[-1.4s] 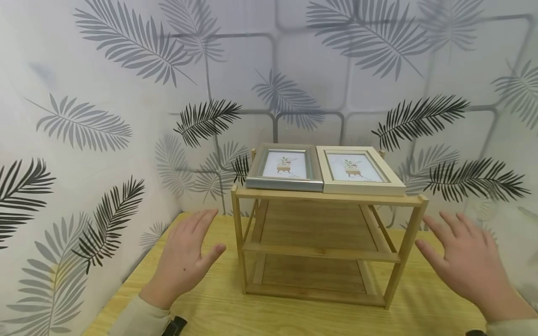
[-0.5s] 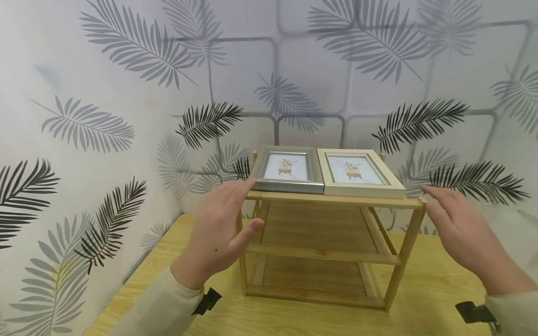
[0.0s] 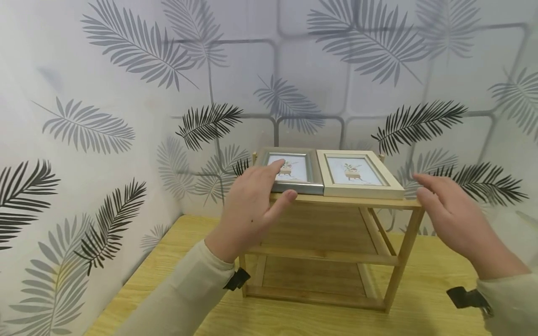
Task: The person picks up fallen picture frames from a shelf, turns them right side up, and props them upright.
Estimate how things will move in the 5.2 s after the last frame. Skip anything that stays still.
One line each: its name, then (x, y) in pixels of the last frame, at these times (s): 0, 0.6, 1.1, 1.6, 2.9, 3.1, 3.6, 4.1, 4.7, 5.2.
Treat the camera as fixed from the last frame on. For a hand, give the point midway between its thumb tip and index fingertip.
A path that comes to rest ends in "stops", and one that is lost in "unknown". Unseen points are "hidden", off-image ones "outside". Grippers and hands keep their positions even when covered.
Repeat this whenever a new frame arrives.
cream picture frame: (356, 173) (356, 173) (356, 173) (355, 172) (356, 166) (358, 164) (360, 158) (359, 148) (363, 143) (364, 140)
left hand: (291, 175) (316, 170) (323, 164) (327, 166) (328, 173) (329, 177) (331, 175) (328, 153) (329, 150) (328, 148)
right hand: (406, 180) (383, 161) (366, 154) (366, 163) (375, 161) (378, 157) (380, 147) (382, 137) (387, 133) (389, 133)

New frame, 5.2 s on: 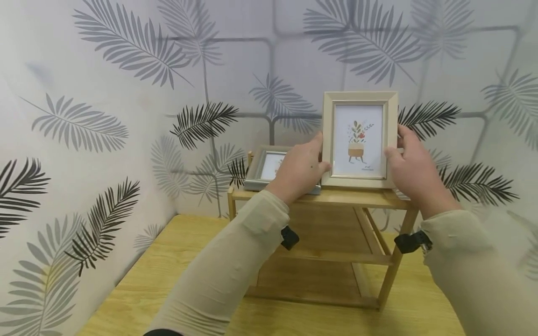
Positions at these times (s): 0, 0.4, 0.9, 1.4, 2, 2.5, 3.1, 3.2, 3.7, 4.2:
left hand: (324, 148) (323, 147) (323, 153) (324, 155) (325, 155) (324, 155) (327, 164) (328, 164) (332, 165) (336, 168)
right hand: (384, 133) (382, 138) (384, 138) (386, 140) (387, 145) (377, 147) (377, 154) (377, 154) (374, 156) (373, 158)

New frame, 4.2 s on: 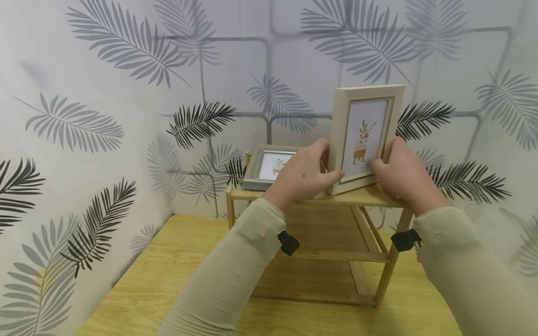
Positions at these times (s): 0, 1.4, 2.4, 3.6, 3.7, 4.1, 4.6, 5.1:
left hand: (333, 167) (348, 175) (352, 177) (353, 153) (350, 153) (353, 147) stops
right hand: (370, 157) (370, 155) (359, 156) stops

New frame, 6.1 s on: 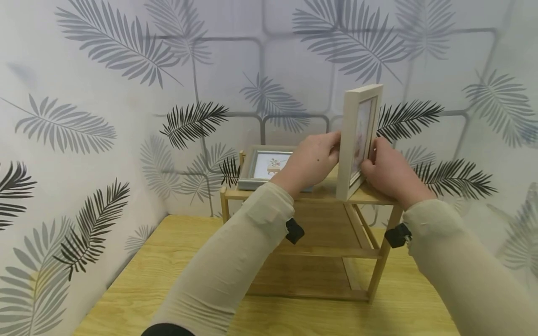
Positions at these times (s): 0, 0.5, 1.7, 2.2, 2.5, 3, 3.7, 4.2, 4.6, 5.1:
cream picture frame: (359, 140) (365, 140) (363, 140) (361, 139) (361, 139) (356, 137) (351, 136) stops
left hand: (341, 146) (344, 143) (337, 139) (344, 147) (338, 146) (325, 142) (315, 138) stops

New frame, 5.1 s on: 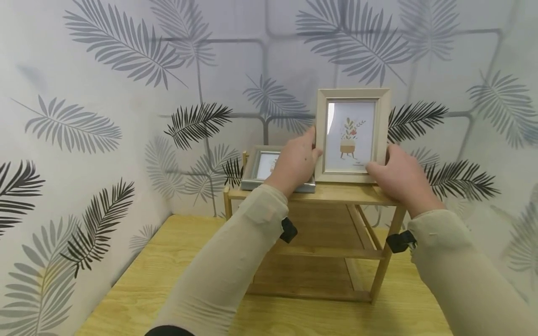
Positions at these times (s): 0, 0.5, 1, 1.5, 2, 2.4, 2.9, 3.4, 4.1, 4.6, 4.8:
gray picture frame: (277, 167) (277, 167) (277, 167) (277, 167) (277, 167) (276, 168) (275, 168) (274, 163) (275, 153) (275, 143) (275, 141)
left hand: (315, 137) (314, 141) (312, 143) (292, 147) (265, 148) (257, 165) (254, 170) (252, 167) (250, 156) (246, 150) (246, 149)
right hand: (365, 162) (367, 159) (375, 143) (344, 155) (311, 167) (306, 173) (303, 174) (302, 173) (301, 167) (303, 161) (303, 161)

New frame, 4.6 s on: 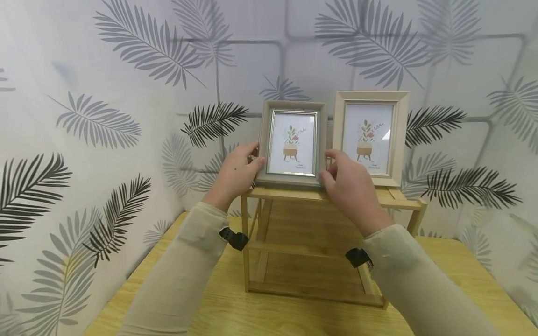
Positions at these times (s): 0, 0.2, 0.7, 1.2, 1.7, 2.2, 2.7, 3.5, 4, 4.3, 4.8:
gray picture frame: (293, 144) (293, 141) (294, 137) (293, 135) (291, 136) (290, 135) (290, 135) (285, 135) (283, 137) (283, 137) (275, 138)
left hand: (264, 150) (264, 149) (263, 147) (262, 146) (260, 145) (263, 145) (268, 146) (271, 147) (280, 146) (283, 148) (283, 153)
right hand: (320, 162) (320, 162) (321, 160) (320, 159) (315, 165) (315, 164) (308, 164) (297, 164) (287, 165) (280, 166) (276, 165)

